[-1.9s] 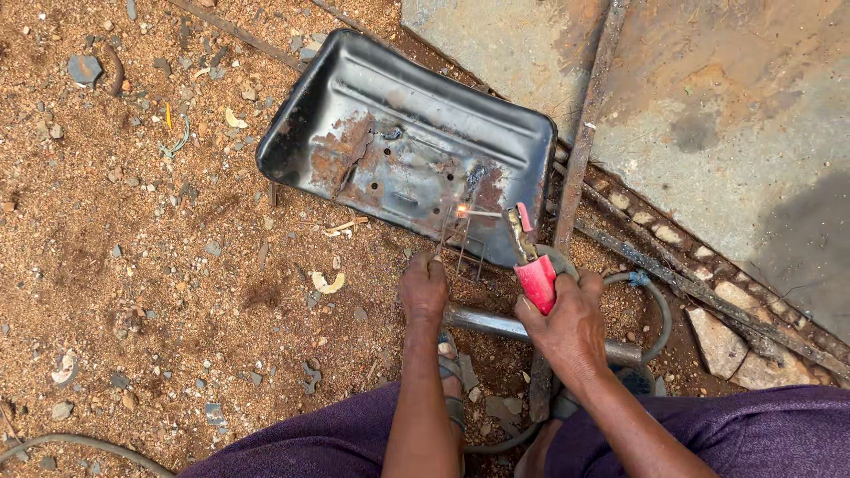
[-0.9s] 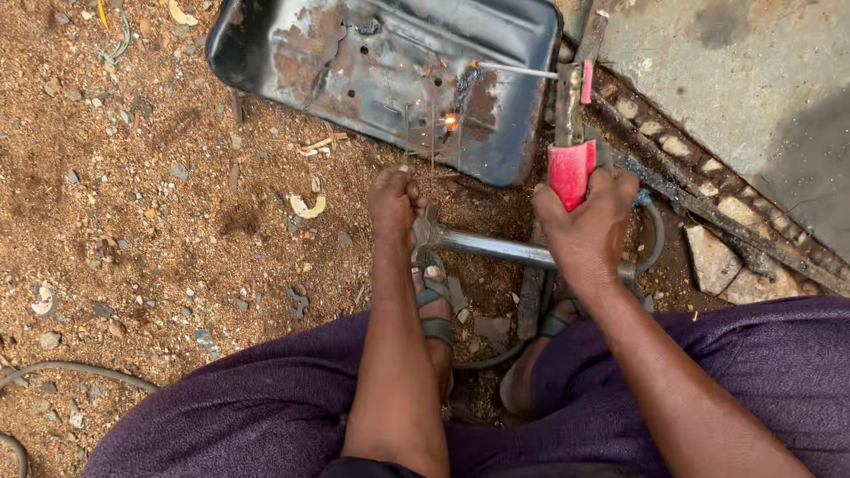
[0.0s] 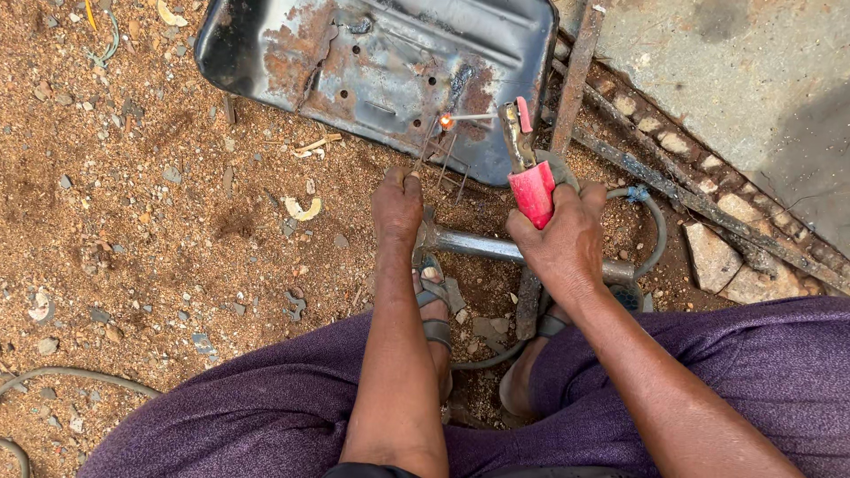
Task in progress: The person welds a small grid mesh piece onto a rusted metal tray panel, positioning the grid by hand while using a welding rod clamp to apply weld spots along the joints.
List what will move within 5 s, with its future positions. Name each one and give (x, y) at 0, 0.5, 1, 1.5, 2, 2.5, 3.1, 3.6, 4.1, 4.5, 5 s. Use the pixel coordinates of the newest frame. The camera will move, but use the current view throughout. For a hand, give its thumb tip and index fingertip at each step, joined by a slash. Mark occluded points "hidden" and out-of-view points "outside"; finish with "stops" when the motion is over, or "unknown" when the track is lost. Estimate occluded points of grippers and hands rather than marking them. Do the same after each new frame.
red welding clamp with rod: (531, 185) (524, 189) (525, 190) (528, 186) (551, 169) (536, 181) (540, 182) (536, 188) (535, 187) (527, 190) (524, 192)
small wire grid piece: (444, 161) (438, 165) (442, 166) (440, 175) (444, 163) (448, 162) (457, 174) (457, 175) (463, 171) stops
left hand: (414, 175)/(413, 176) (405, 176)/(404, 177) (409, 171)/(407, 173) (408, 172)/(410, 169) (411, 179)/(415, 188) (416, 182)/(418, 184) (427, 192)/(434, 197) (424, 190)/(433, 192) (432, 193)/(440, 196) (438, 197)/(446, 200) (440, 194)/(445, 198)
right hand: (516, 217)/(548, 207) (513, 220)/(541, 209) (512, 219)/(545, 198) (515, 214)/(544, 202) (528, 199)/(556, 192) (521, 213)/(551, 202) (524, 214)/(554, 204) (521, 219)/(555, 206) (520, 218)/(554, 203) (517, 221)/(548, 208) (511, 222)/(547, 200)

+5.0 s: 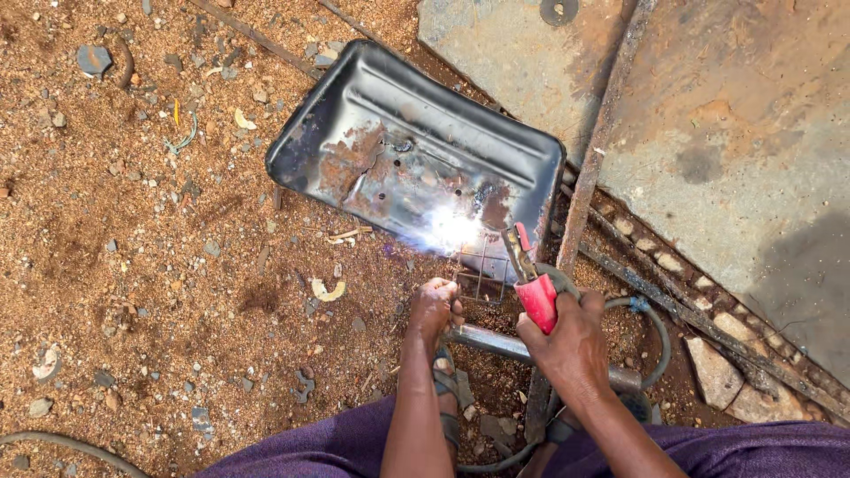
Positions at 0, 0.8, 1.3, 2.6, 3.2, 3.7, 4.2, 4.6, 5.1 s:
red welding clamp with rod: (535, 295) (555, 284) (543, 291) (536, 292) (545, 290) (542, 293) stops
right hand: (523, 322)/(556, 304) (539, 310)/(566, 305) (531, 320)/(560, 308) (527, 320)/(557, 305) (532, 318)/(563, 305) (531, 321)/(562, 311) stops

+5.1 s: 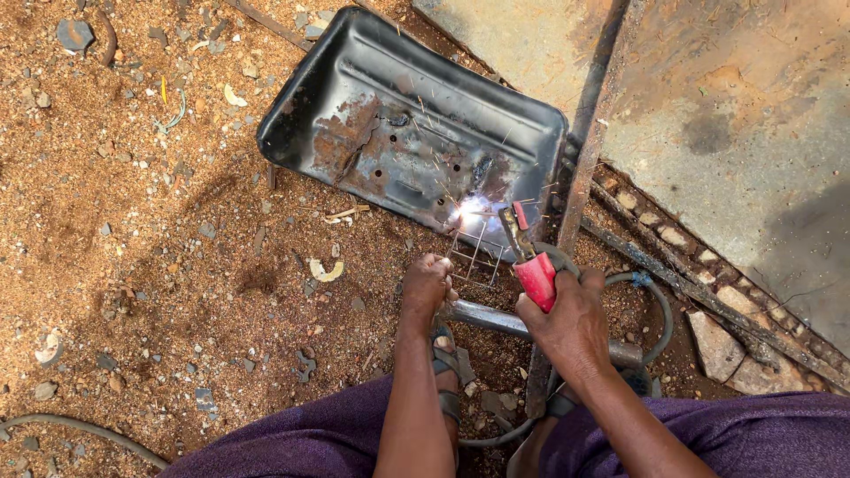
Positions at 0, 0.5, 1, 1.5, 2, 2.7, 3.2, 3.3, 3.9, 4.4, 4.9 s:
red welding clamp with rod: (535, 274) (555, 260) (543, 264) (538, 269) (528, 271) (534, 267) (533, 271) (534, 271) (545, 263) (530, 264) (532, 266)
left hand: (446, 263)/(453, 267) (444, 256)/(450, 263) (441, 260)/(446, 266) (441, 259)/(445, 265) (447, 272)/(435, 262) (442, 259)/(449, 260) (447, 258)/(445, 253) (447, 261)/(443, 254) (447, 259)/(454, 262) stops
right hand: (524, 302)/(555, 284) (537, 287)/(566, 275) (529, 293)/(561, 282) (526, 298)/(557, 285) (518, 299)/(550, 279) (521, 291)/(552, 277) (524, 297)/(554, 281) (524, 299)/(554, 281) (530, 287)/(561, 277) (518, 291)/(552, 274) (520, 293)/(551, 280)

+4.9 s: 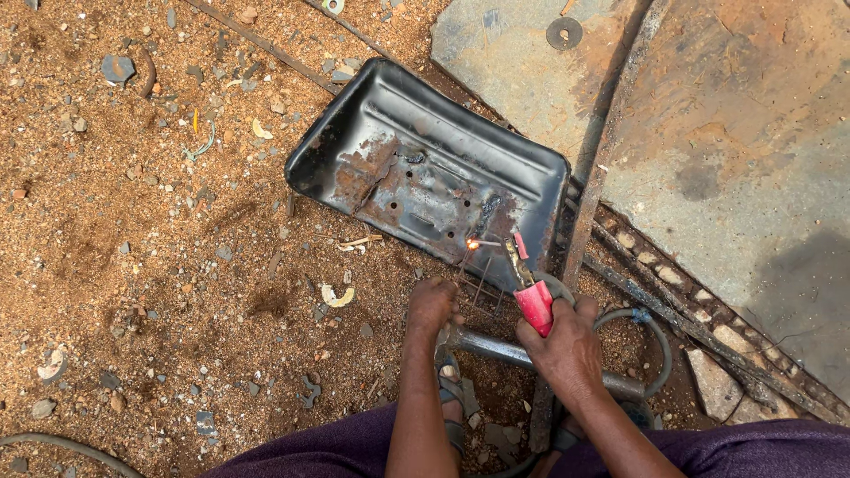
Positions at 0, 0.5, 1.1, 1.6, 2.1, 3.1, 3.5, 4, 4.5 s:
red welding clamp with rod: (534, 300) (521, 302) (562, 278) (547, 292) stops
right hand: (522, 326)/(552, 315) (523, 327)/(542, 311) (543, 305)/(562, 297) (530, 322)/(561, 308) (529, 319)/(552, 309) (527, 320)/(555, 300) stops

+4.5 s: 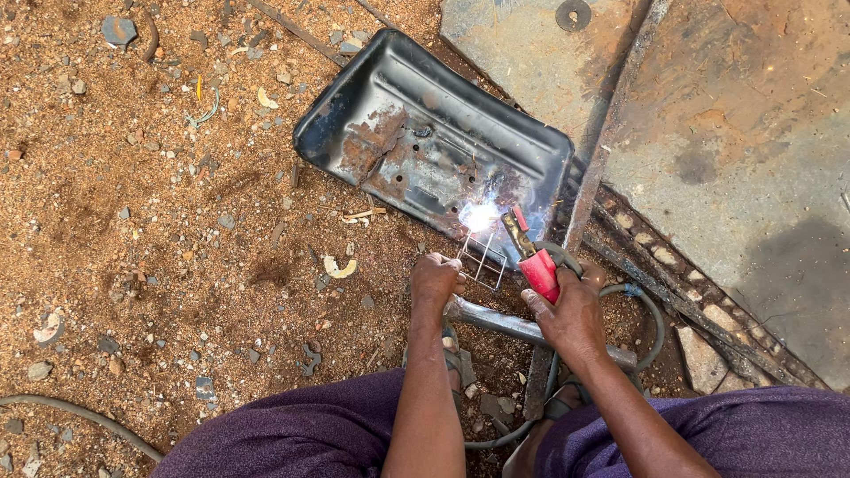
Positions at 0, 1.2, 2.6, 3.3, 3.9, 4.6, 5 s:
red welding clamp with rod: (538, 268) (538, 271) (549, 265) (537, 270) (541, 266) (540, 264) (587, 245)
small wire grid piece: (482, 258) (483, 258) (484, 249) (480, 256) (477, 248) (476, 247) (465, 241)
left hand: (456, 264)/(453, 263) (459, 265)/(458, 267) (450, 259)/(459, 264) (448, 258)/(457, 262) (447, 261)/(446, 260) (441, 254)/(450, 259) (373, 226)/(349, 230)
right hand: (523, 296)/(552, 282) (522, 296)/(551, 284) (532, 288)/(557, 279) (523, 295)/(551, 287) (529, 285)/(536, 284) (524, 282)/(533, 287) (563, 259)/(579, 262)

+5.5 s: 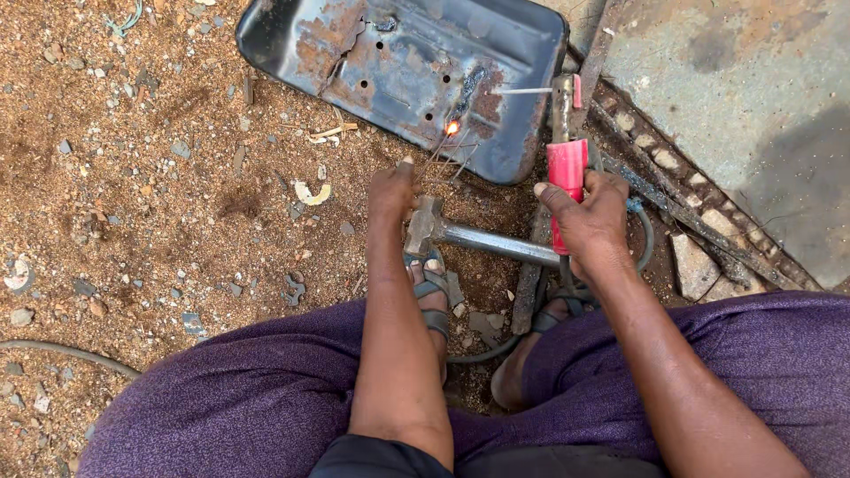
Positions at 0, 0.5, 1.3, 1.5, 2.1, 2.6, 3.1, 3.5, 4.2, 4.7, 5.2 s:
red welding clamp with rod: (567, 165) (618, 142) (525, 175) (532, 175) (710, 128) (665, 131) (650, 136) (548, 191) (542, 190) (546, 193) (540, 200)
small wire grid piece: (449, 153) (469, 159) (461, 163) (463, 165) (460, 178) (469, 178) (474, 183) stops
rusted black metal tray: (405, 64) (405, 64) (405, 64) (405, 64) (398, 74) (406, 69) (417, 78) (415, 81) (417, 68) (414, 75) (416, 67)
left hand: (406, 165)/(410, 178) (449, 184)/(448, 197) (427, 185)/(428, 185) (374, 156)/(367, 152) (253, 40)/(235, 29) (253, 46)/(248, 24) (283, 47)/(250, 22) (263, 38)/(258, 33) (271, 41)/(260, 32) (254, 41)/(253, 35) (257, 19)/(258, 18)
right hand: (540, 188)/(558, 188) (583, 170)/(594, 164) (508, 206)/(540, 191) (516, 200)/(540, 196) (667, 147)/(683, 152) (627, 150)/(642, 149) (608, 161)/(627, 160) (531, 222)/(566, 199) (525, 219)/(555, 208) (528, 224)/(558, 208) (526, 230)/(557, 214)

